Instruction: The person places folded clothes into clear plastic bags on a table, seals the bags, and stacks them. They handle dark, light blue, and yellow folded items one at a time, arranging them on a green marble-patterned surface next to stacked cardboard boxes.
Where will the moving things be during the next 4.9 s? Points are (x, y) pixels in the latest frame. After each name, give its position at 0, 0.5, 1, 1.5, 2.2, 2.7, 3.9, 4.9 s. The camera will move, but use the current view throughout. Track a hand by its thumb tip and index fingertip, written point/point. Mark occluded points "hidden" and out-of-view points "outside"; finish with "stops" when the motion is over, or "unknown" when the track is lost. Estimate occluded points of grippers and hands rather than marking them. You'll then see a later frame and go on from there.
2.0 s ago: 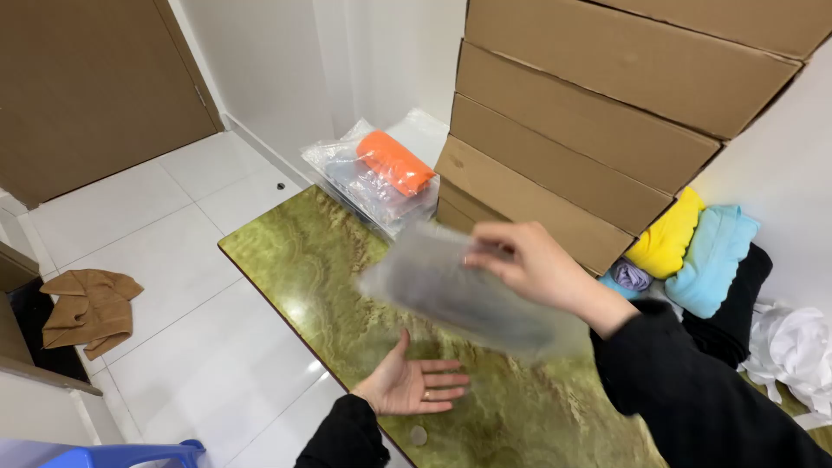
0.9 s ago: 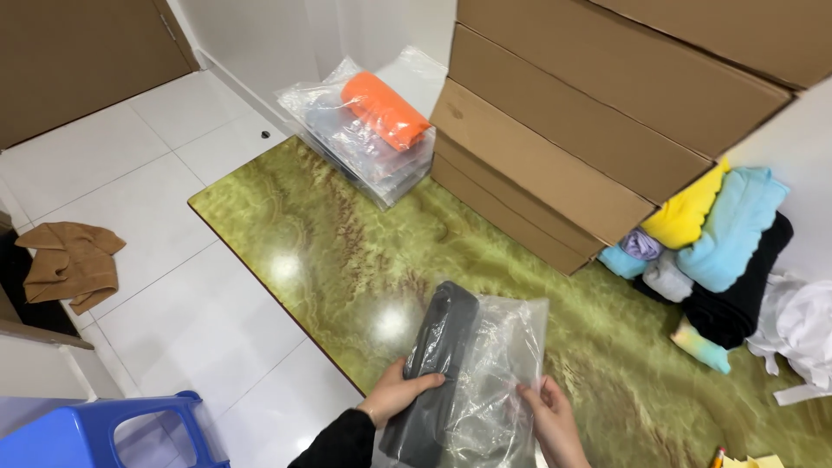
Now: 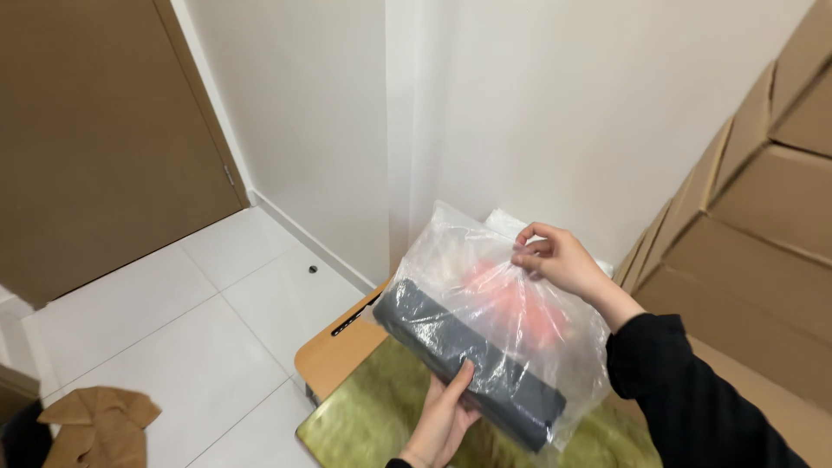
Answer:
clear plastic bag with dark rolled garment: (491, 331) (487, 322) (483, 313) stops
left hand: (469, 365)/(461, 349) (504, 348)/(476, 355) (488, 312)/(454, 285) (498, 279)/(490, 258) (493, 323)/(499, 290) (442, 333)/(495, 311) (502, 285)/(505, 276) (483, 268)/(482, 265)
right hand: (513, 258)/(520, 251) (505, 279)/(512, 254) (502, 301)/(519, 281) (501, 295)/(518, 278) (504, 297)/(523, 278) (479, 386)/(505, 327) (508, 298)/(528, 290) (502, 302)/(527, 289)

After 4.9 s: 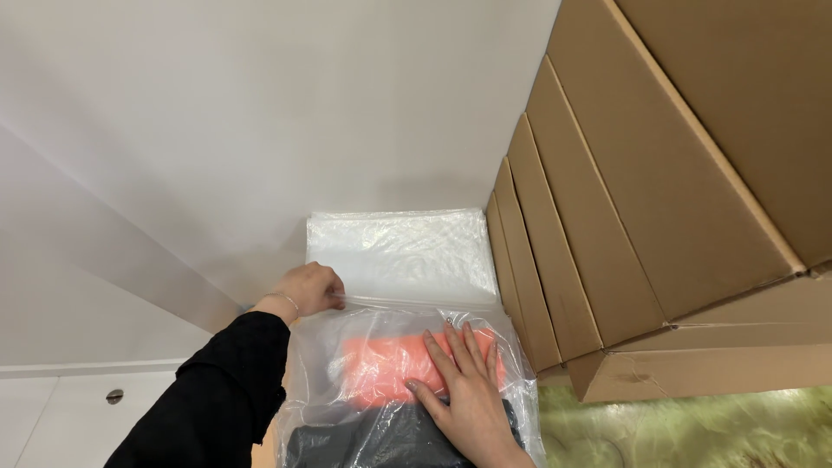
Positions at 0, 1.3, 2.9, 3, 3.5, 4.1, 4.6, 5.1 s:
clear plastic zip bag: (403, 260) outside outside outside outside outside outside outside
left hand: (343, 308)/(339, 301) outside unknown
right hand: (410, 384)/(425, 335) outside outside outside outside (825, 454)/(825, 445) (819, 429)/(813, 432) outside

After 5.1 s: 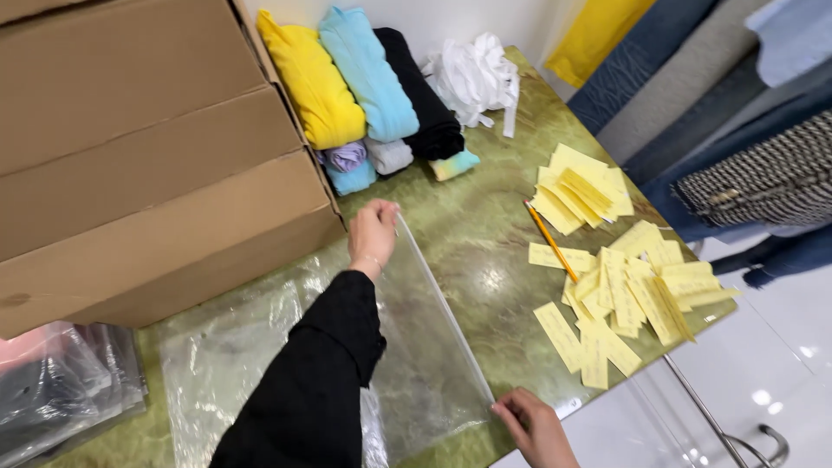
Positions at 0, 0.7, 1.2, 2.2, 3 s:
clear plastic zip bag: (325, 364) (300, 325) (300, 325) (300, 325) (316, 386)
light blue folded garment: (368, 74) (368, 74) (355, 60) (497, 266) (481, 300)
left hand: (394, 209)/(399, 221) (410, 320)/(368, 281) (402, 303)/(346, 276) (486, 242)/(473, 240) (441, 321)/(436, 326)
right hand: (492, 403)/(497, 411) (473, 249)/(469, 246) (356, 97)/(402, 98) (505, 284)/(503, 275) (493, 275)/(463, 291)

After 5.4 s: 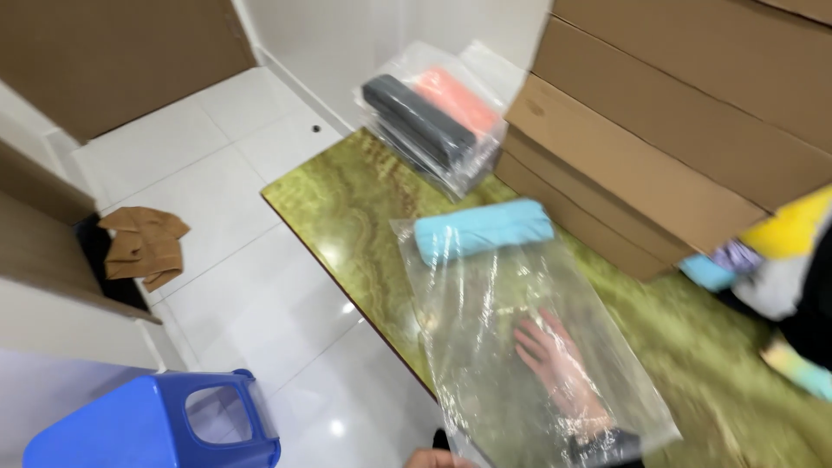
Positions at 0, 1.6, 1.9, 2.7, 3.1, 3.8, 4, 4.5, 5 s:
clear plastic zip bag: (520, 344) (495, 358) (494, 340) (505, 344) (514, 332) (506, 326) (508, 323) (507, 334) (518, 339)
light blue folded garment: (484, 230) (484, 230) (484, 230) (510, 325) (518, 312) (506, 310) (509, 311) (506, 325) (525, 309)
left hand: (460, 454)/(462, 453) (394, 451)/(379, 462) (406, 404)/(391, 384) (414, 345)/(413, 376) (465, 315)/(449, 275) (495, 294)/(474, 261) (496, 287)/(473, 261) (441, 275)/(422, 286) (422, 350)/(425, 349)
right hand: (539, 334)/(538, 310) (650, 437)/(632, 457) (596, 376)/(608, 337) (589, 390)/(588, 408) (556, 338)/(577, 300) (518, 312)/(530, 278) (522, 303)/(534, 273) (580, 293)/(597, 307) (624, 395)/(619, 384)

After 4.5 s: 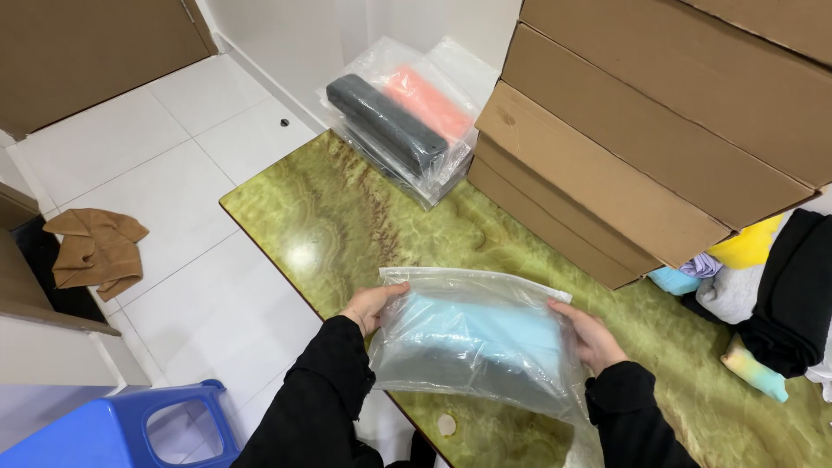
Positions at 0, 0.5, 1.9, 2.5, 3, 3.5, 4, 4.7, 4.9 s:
clear plastic zip bag: (476, 341) (485, 350) (492, 350) (488, 354) (490, 350) (484, 366) (490, 357) (490, 361) (490, 365)
light blue folded garment: (476, 331) (493, 318) (502, 326) (496, 328) (500, 327) (495, 336) stops
left hand: (409, 283)/(391, 294) (387, 366)/(390, 365) (490, 364)/(489, 313) (486, 376)/(484, 329) (468, 369)/(472, 326) (409, 351)/(405, 352) (408, 353)/(394, 352) (379, 387)/(363, 357) (481, 391)/(486, 348)
right hand: (547, 299)/(564, 310) (588, 402)/(583, 391) (491, 341)/(515, 309) (487, 348)/(512, 316) (532, 363)/(555, 325) (573, 380)/(576, 383) (572, 362)/(581, 364) (592, 415)/(613, 397) (503, 376)/(529, 339)

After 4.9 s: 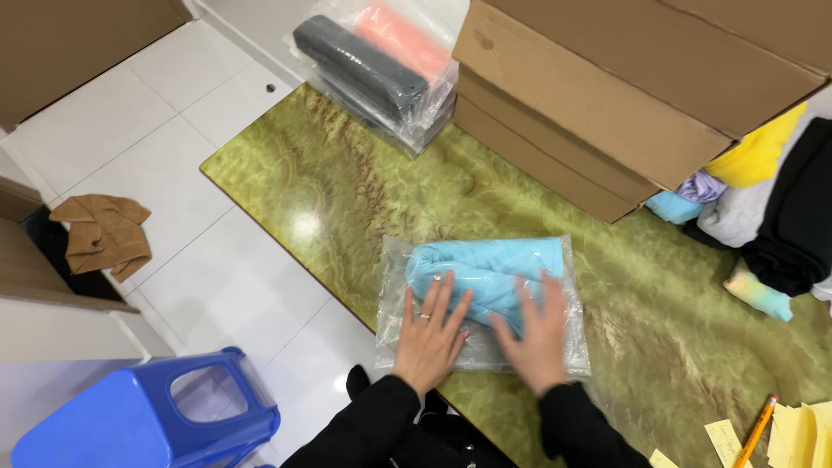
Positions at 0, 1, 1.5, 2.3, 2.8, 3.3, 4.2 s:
clear plastic zip bag: (481, 307) (475, 299) (464, 265) (357, 79) (377, 58) (387, 75) (377, 82)
light blue folded garment: (486, 278) (481, 293) (464, 261) (358, 52) (379, 26) (386, 43) (376, 36)
left hand: (470, 330)/(472, 288) (396, 311)/(361, 288) (386, 251)/(373, 255) outside outside (377, 35)/outside (400, 26)/(408, 26)
right hand: (491, 315)/(515, 276) (567, 303)/(582, 294) unknown

